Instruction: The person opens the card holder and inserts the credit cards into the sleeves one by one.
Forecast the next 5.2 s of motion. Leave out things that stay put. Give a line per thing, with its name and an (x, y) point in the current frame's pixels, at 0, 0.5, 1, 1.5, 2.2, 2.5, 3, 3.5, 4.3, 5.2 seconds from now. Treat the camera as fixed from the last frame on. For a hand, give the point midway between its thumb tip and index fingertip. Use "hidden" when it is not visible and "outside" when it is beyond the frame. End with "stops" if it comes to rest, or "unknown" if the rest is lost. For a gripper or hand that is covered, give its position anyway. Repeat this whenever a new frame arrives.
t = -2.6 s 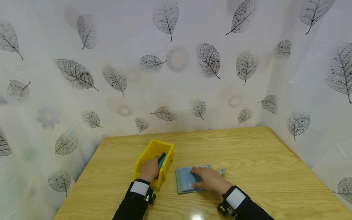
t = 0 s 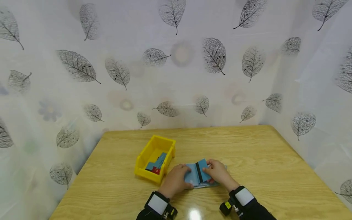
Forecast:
blue credit card with black stripe: (203, 171) (199, 174) (202, 174) (202, 175) (201, 173) (204, 173) (203, 173) (203, 173) (199, 176) (194, 174)
right hand: (204, 168) (201, 172) (203, 172) (204, 172) (202, 171) (204, 169) (204, 170) (203, 172) (200, 175) (201, 168)

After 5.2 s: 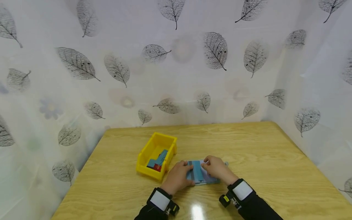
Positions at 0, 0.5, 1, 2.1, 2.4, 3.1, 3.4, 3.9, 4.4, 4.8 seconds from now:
pale green card holder: (201, 173) (201, 173) (200, 173) (200, 172) (200, 172) (206, 171) stops
left hand: (194, 175) (194, 176) (194, 176) (188, 165) (184, 160) (199, 159) (208, 169) stops
right hand: (202, 166) (199, 165) (194, 168) (217, 169) (218, 170) (218, 170) (219, 169) (217, 164) (209, 165) (208, 169)

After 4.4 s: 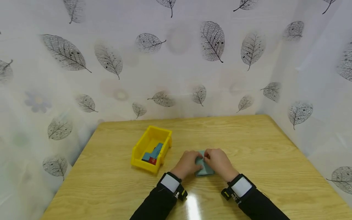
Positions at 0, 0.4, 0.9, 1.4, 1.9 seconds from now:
right hand: (204, 159) (204, 163) (205, 166) (201, 165) unknown

